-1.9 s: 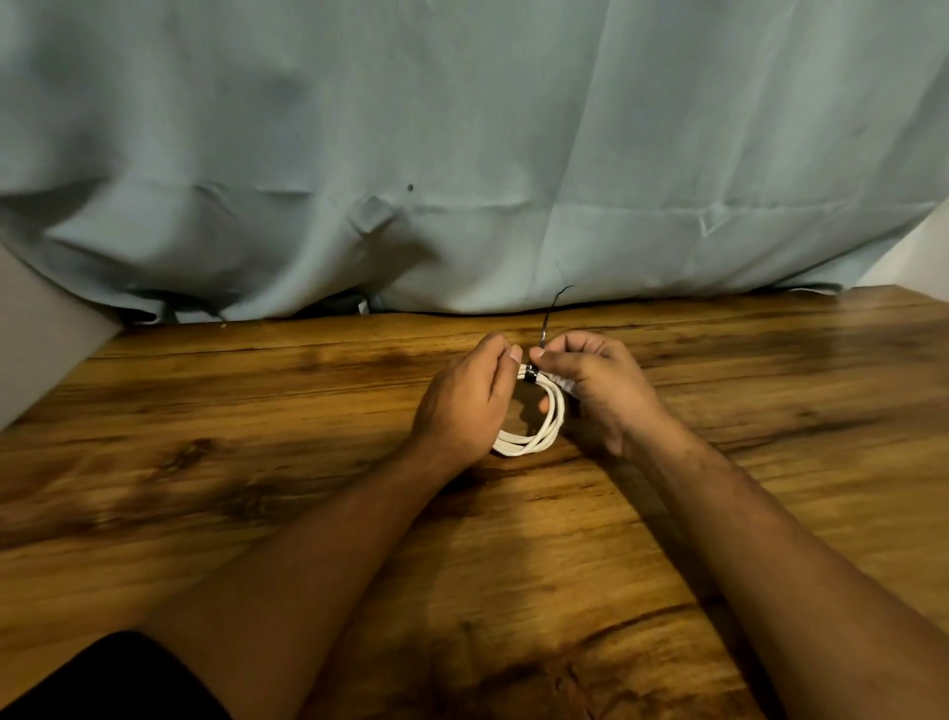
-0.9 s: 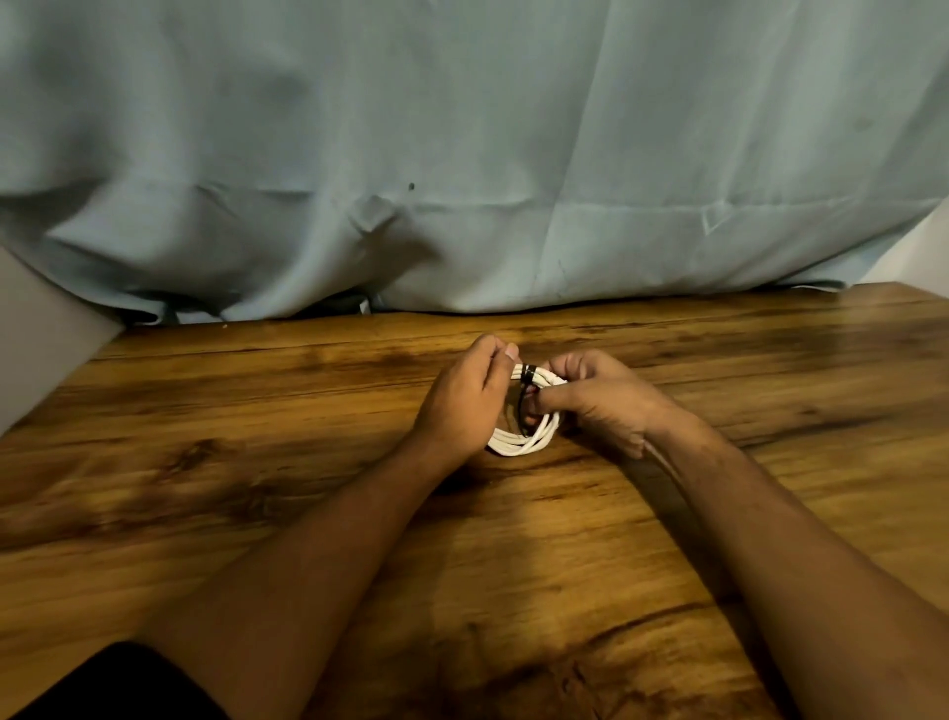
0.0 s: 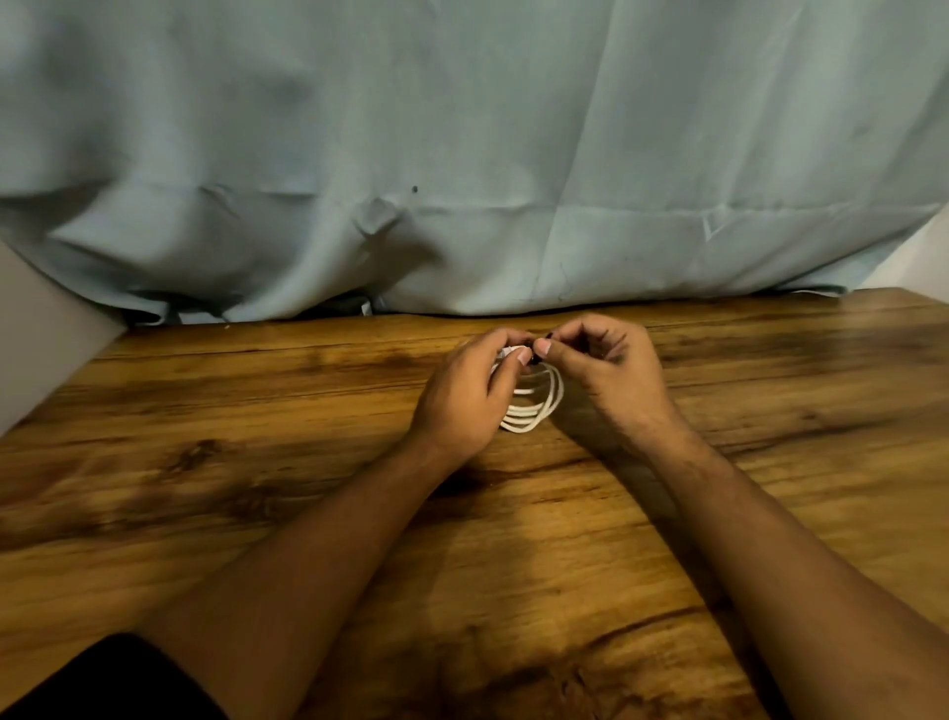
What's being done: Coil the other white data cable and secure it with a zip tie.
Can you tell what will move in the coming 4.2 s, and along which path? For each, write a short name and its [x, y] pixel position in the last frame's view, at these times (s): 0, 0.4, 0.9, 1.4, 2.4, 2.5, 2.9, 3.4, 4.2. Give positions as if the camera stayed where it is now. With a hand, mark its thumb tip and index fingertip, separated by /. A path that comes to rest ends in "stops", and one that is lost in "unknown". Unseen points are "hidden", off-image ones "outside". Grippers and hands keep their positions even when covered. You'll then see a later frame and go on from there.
coiled white data cable: [526, 393] [511, 369] [517, 376] [509, 383] [505, 373] [506, 373] [507, 370] [507, 364] [512, 375]
black zip tie: [534, 355] [534, 368] [528, 395] [527, 395] [518, 384] [520, 384] [518, 378] [519, 370] [520, 387]
left hand: [523, 349]/[533, 342] [531, 375]/[531, 357] [517, 379]/[521, 387] [514, 396]/[519, 378] [521, 398]/[524, 388] [522, 399]/[524, 396] [510, 383]/[510, 400] [507, 380]/[507, 371] [496, 395]/[514, 385]
right hand: [537, 348]/[542, 345] [533, 372]/[543, 366] [528, 398]/[537, 396] [533, 395]/[537, 394] [527, 384]/[529, 391] [531, 380]/[535, 389] [526, 387]/[537, 392] [537, 364]/[543, 370] [540, 367]/[547, 375]

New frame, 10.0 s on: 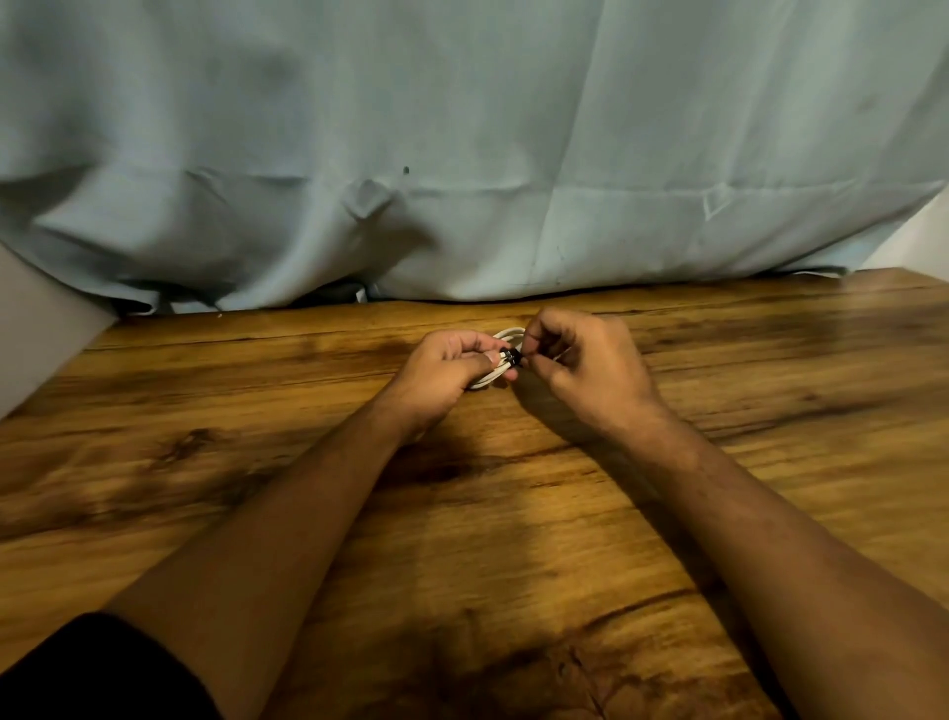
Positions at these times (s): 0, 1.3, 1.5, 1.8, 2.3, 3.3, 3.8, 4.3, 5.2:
coiled white data cable: [497, 359] [491, 364] [491, 364] [492, 367] [492, 370] [519, 372] [514, 359] [515, 361] [499, 366]
black zip tie: [513, 356] [505, 355] [505, 355] hidden hidden [534, 372] [527, 358] [516, 364] [490, 363]
left hand: [496, 360]/[512, 354] [495, 358]/[506, 349] [493, 358]/[510, 352] [496, 362]/[508, 353] [495, 363]/[506, 363] [509, 373]/[527, 363] [510, 354]/[515, 349] [508, 342]/[507, 345] [483, 333]/[482, 348]
right hand: [531, 359]/[523, 349] [508, 360]/[501, 338] [507, 363]/[501, 343] [503, 360]/[504, 349] [509, 354]/[507, 345] [547, 359]/[528, 345] [535, 370]/[524, 348] [520, 377]/[517, 360] [507, 370]/[507, 361]

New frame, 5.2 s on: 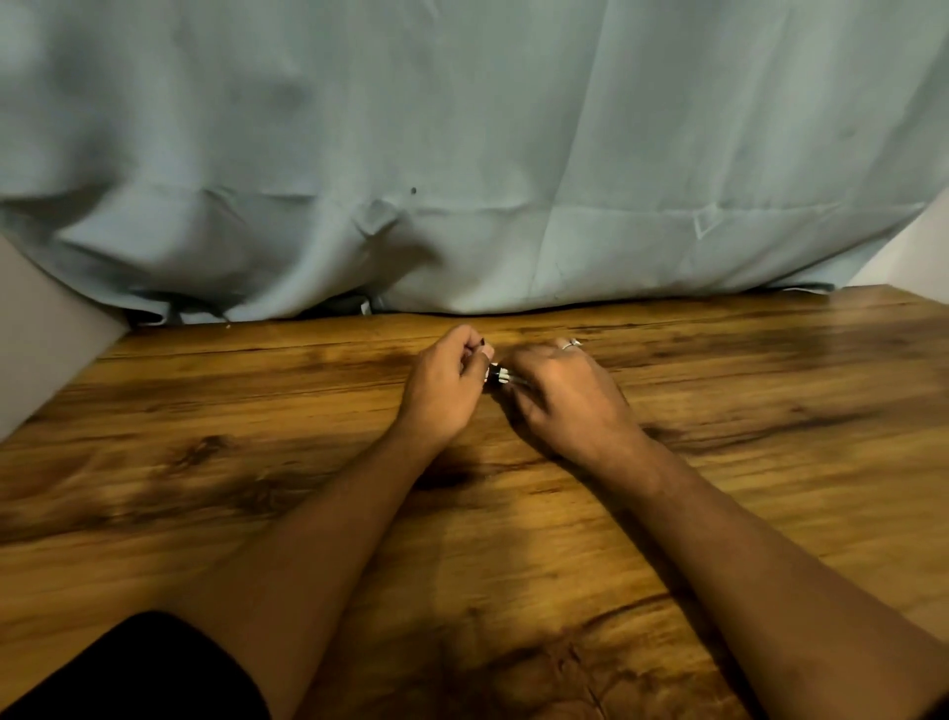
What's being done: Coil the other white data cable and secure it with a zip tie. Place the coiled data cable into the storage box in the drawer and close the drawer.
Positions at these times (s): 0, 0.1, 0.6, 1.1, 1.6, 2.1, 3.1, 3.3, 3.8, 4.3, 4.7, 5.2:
coiled white data cable: [501, 377] [500, 368] [512, 374] [526, 362] [580, 426] outside outside outside outside outside outside outside
black zip tie: [492, 374] [504, 347] [525, 342] [537, 330] [593, 387] outside outside outside outside outside outside outside
left hand: [485, 345]/[485, 359] [482, 334]/[487, 340] [489, 356]/[489, 334] [499, 355]/[500, 322] [551, 408]/[555, 381] outside outside outside outside outside outside unknown
right hand: [509, 381]/[508, 372] [521, 360]/[519, 352] [535, 367]/[532, 342] [559, 354]/[548, 334] [608, 415]/[600, 396] outside outside outside outside outside outside unknown

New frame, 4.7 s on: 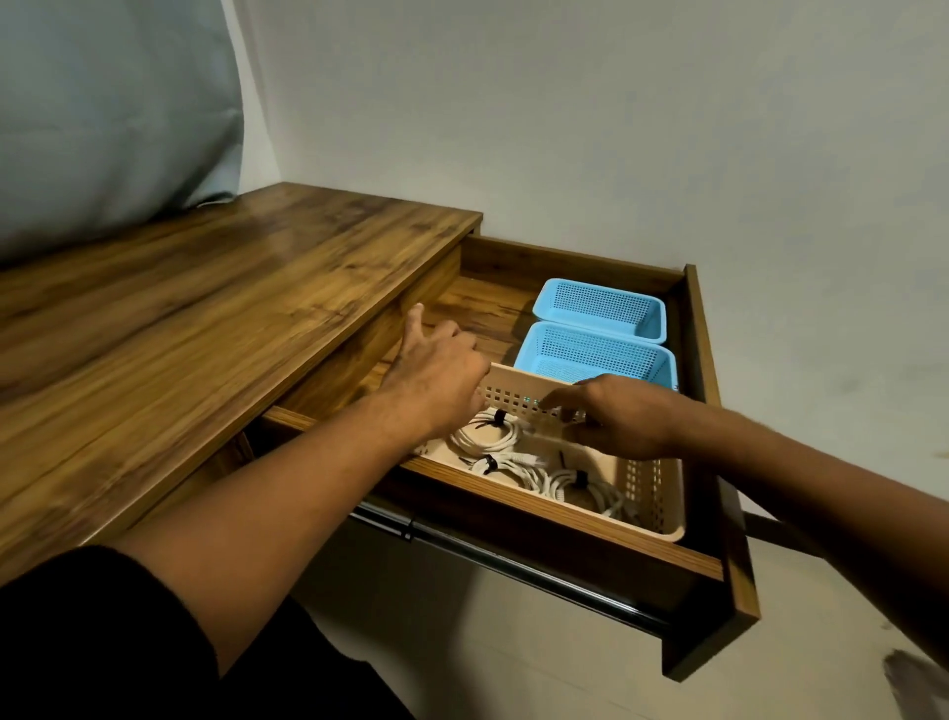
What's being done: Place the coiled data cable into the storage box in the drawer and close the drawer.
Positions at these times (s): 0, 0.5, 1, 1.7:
wooden drawer: [534, 417] [534, 417] [531, 401] [434, 380]
left hand: [490, 400]/[489, 373] [721, 475]/[714, 415] [799, 600]/[757, 515] [538, 497]/[539, 453]
right hand: [557, 429]/[538, 399] [721, 385]/[707, 358] [723, 450]/[713, 402] [555, 417]/[547, 352]

